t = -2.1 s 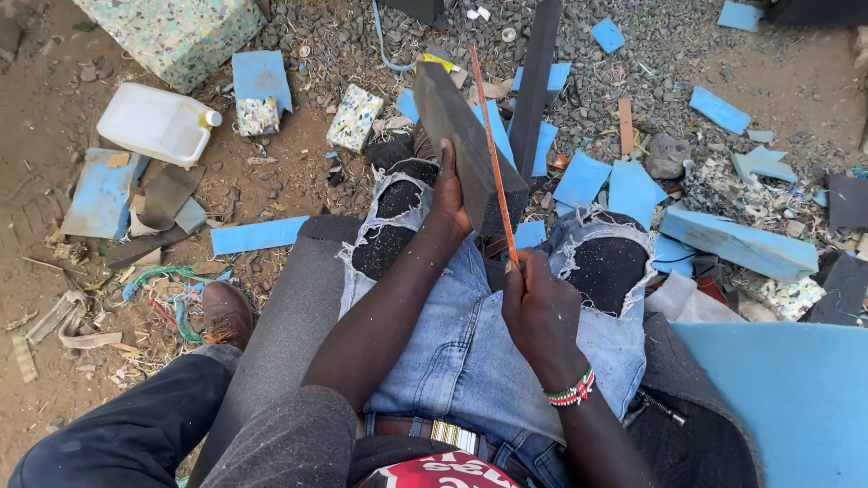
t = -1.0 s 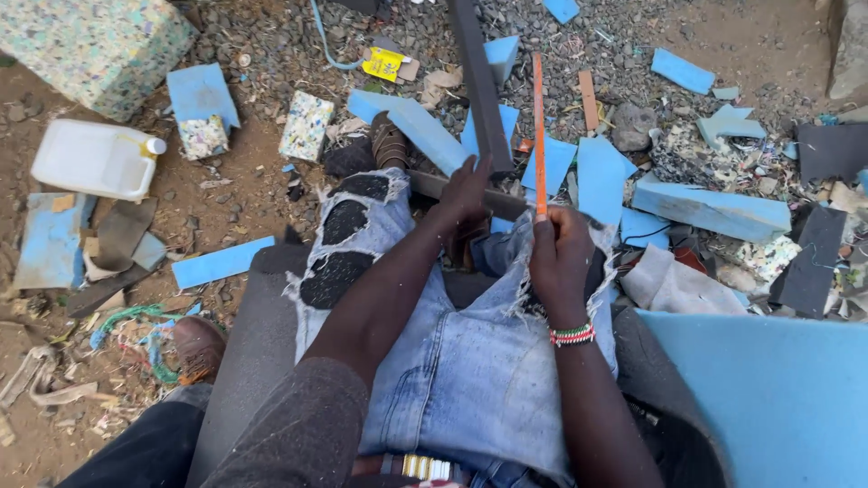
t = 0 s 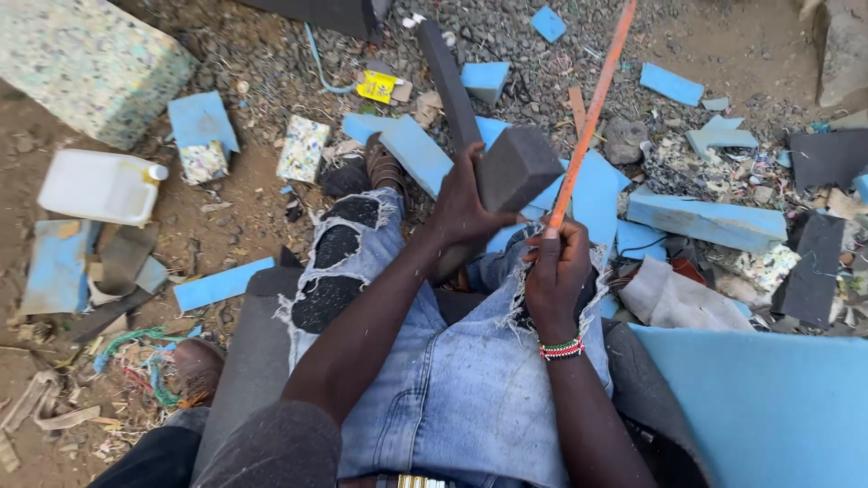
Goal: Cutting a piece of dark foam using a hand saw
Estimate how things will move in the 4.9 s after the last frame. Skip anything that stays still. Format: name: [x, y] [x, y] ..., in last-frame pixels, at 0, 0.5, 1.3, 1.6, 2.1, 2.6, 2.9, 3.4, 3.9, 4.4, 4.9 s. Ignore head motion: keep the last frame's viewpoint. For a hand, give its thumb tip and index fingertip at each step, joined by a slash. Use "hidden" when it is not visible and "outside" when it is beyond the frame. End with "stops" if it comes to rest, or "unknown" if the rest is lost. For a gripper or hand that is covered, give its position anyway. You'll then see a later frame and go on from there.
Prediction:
orange hand saw blade: [590, 119] [550, 150] [490, 175] [487, 174] [501, 172] [485, 186] [488, 183] [479, 177] [474, 194] [466, 239] [475, 301]
dark grey foam block: [505, 183] [485, 240] [505, 264] [502, 256] [510, 255] [498, 255] [503, 247] [500, 243] [495, 244] [482, 227] [438, 180]
left hand: [522, 218]/[485, 151] [507, 277]/[485, 183] [516, 303]/[515, 226] [508, 294]/[509, 222] [525, 291]/[507, 206] [517, 277]/[502, 231] [515, 284]/[496, 206] [518, 280]/[500, 219] [513, 274]/[496, 210] [499, 254]/[470, 201] [465, 207]/[426, 171]
right hand: [560, 230]/[546, 232] [523, 292]/[519, 298] [524, 270]/[518, 286] [521, 273]/[520, 285] [528, 270]/[534, 284] [516, 276]/[513, 238] [515, 280]/[515, 236] [511, 270]/[500, 233] [507, 290]/[494, 253] [503, 341]/[488, 302] [516, 418]/[508, 369]

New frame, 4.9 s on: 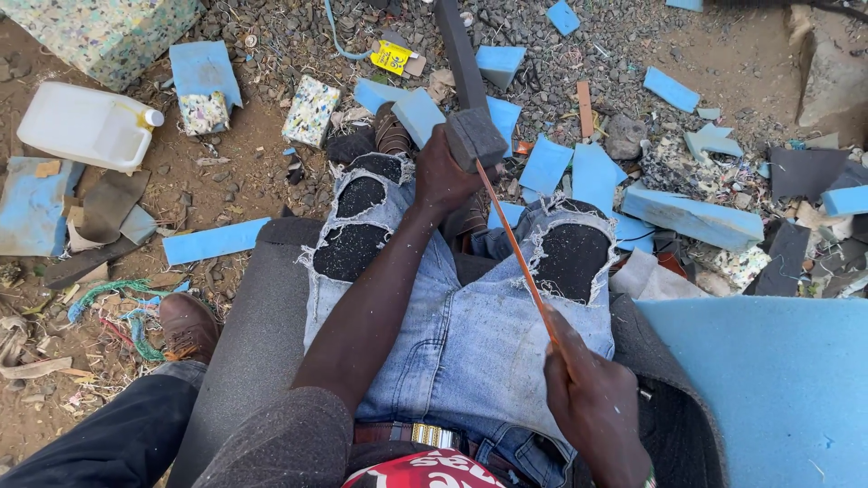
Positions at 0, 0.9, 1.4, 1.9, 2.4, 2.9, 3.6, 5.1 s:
orange hand saw blade: [515, 247] [535, 134] [525, 130] [517, 158] [511, 193] [508, 240] [534, 141] [506, 161]
dark grey foam block: [473, 141] [528, 202] [526, 200] [518, 185] [502, 169] [465, 134] [519, 181] [494, 151]
left hand: [495, 170]/[458, 134] [540, 239]/[530, 178] [537, 231]/[530, 170] [529, 215]/[512, 155] [522, 197]/[496, 148] [494, 156]/[455, 121] [536, 215]/[518, 155] [512, 176]/[487, 127]
right hand: [552, 353]/[547, 308] [551, 232]/[548, 197] [546, 219]/[540, 183] [542, 251]/[532, 213] [539, 303]/[537, 266] [547, 349]/[544, 315] [551, 247]/[547, 213] [534, 269]/[525, 232]

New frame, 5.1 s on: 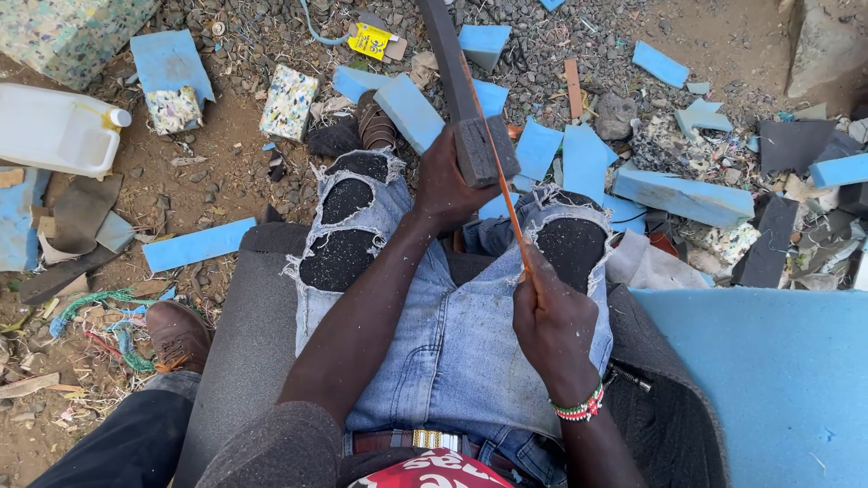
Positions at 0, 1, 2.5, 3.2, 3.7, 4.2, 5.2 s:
orange hand saw blade: [498, 165] [540, 195] [516, 127] [489, 185] [492, 245] [539, 167] [526, 111]
dark grey foam block: [484, 152] [488, 158] [502, 174] [460, 134] [421, 112] [505, 172] [507, 180]
left hand: [504, 178]/[475, 126] [512, 192]/[483, 134] [521, 207]/[501, 144] [489, 164]/[453, 119] [458, 130]/[410, 99] [524, 206]/[501, 146] [520, 212]/[504, 144]
right hand: [531, 277]/[521, 240] [567, 324]/[571, 293] [540, 230]/[530, 196] [521, 301]/[519, 266] [539, 372]/[535, 342] [556, 284]/[558, 253] [545, 228]/[540, 191]

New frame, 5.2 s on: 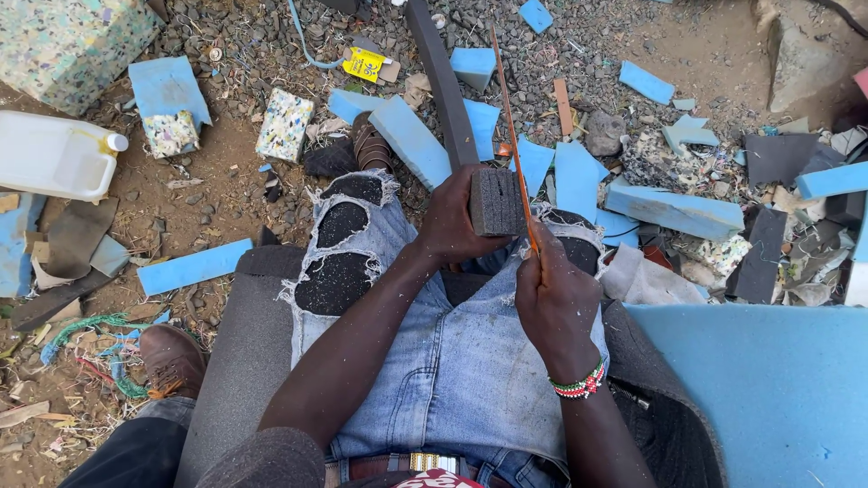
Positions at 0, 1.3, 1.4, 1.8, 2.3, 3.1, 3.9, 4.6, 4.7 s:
orange hand saw blade: [514, 138] [493, 237] [492, 250] [566, 280] [681, 187] [812, 210] [704, 129] [550, 123] [497, 132]
dark grey foam block: [498, 203] [436, 148] [424, 143] [405, 144] [609, 218] [622, 206] [513, 217] [455, 195] [450, 188]
left hand: [511, 234]/[495, 169] [469, 174]/[425, 135] [459, 166]/[412, 130] [451, 159]/[385, 120] [533, 422]/[608, 326] [473, 233]/[503, 188] [478, 196]/[481, 203] [438, 163]/[472, 182] [427, 159]/[461, 173]
right hand: [536, 251]/[530, 215] [533, 356]/[530, 327] [534, 363]/[532, 333] [591, 365]/[590, 346] [615, 292]/[609, 278] [668, 283]/[673, 285] [594, 245]/[581, 266] [523, 248]/[515, 257] [507, 254]/[500, 259]

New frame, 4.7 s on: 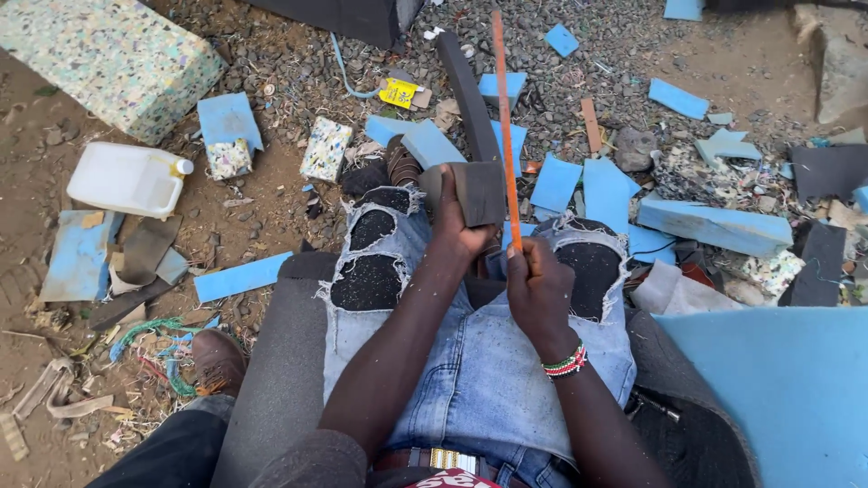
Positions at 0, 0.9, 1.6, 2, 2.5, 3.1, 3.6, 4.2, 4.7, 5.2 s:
orange hand saw blade: [506, 133] [524, 101] [539, 80] [524, 92] [518, 137] [486, 240] [536, 213] [529, 92] [528, 75] [506, 140]
dark grey foam block: [469, 192] [491, 163] [500, 173] [492, 173] [488, 173] [457, 147] [449, 134] [495, 161] [492, 165] [475, 160]
left hand: [447, 165]/[480, 179] [494, 155]/[518, 162] [503, 167]/[544, 173] [497, 163]/[519, 170] [485, 163]/[504, 165] [434, 149]/[471, 136] [419, 145]/[461, 128] [482, 157]/[522, 154] [487, 154]/[524, 161] [464, 159]/[498, 152]
right hand: [517, 246]/[511, 252] [528, 236]/[532, 197] [541, 203]/[548, 161] [534, 231]/[535, 190] [526, 277]/[529, 239] [511, 367]/[514, 337] [541, 377]/[556, 348] [535, 249]/[541, 212] [533, 208]/[535, 166] [517, 281]/[521, 245]

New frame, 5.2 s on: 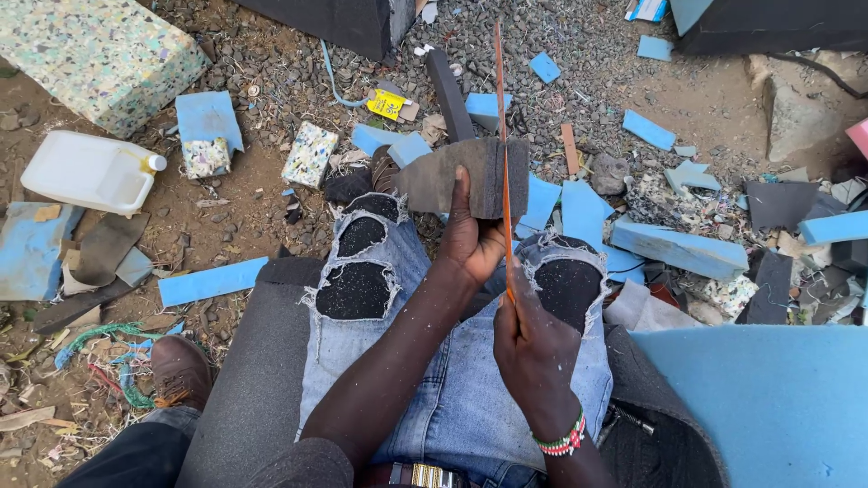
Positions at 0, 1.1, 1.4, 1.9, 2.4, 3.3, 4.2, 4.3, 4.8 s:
orange hand saw blade: [505, 160] [485, 285] [519, 156] [524, 117] [530, 103] [498, 160] [476, 297] [492, 279] [533, 135]
dark grey foam block: [468, 178] [431, 150] [466, 175] [478, 181] [481, 182] [462, 177] [410, 138] [436, 148] [474, 176]
left hand: [458, 175]/[489, 171] [404, 160]/[440, 146] [452, 170]/[491, 168] [470, 166]/[509, 183] [475, 169]/[509, 176] [445, 174]/[481, 169] [382, 153]/[418, 137] [406, 157]/[446, 145] [460, 168]/[501, 170]
right hand: [509, 299]/[515, 263] [501, 411]/[516, 385] [514, 305]/[526, 274] [521, 247]/[528, 210] [528, 221]/[535, 180] [503, 304]/[511, 271] [492, 444]/[501, 412] [505, 415]/[517, 390] [528, 281]/[540, 247]

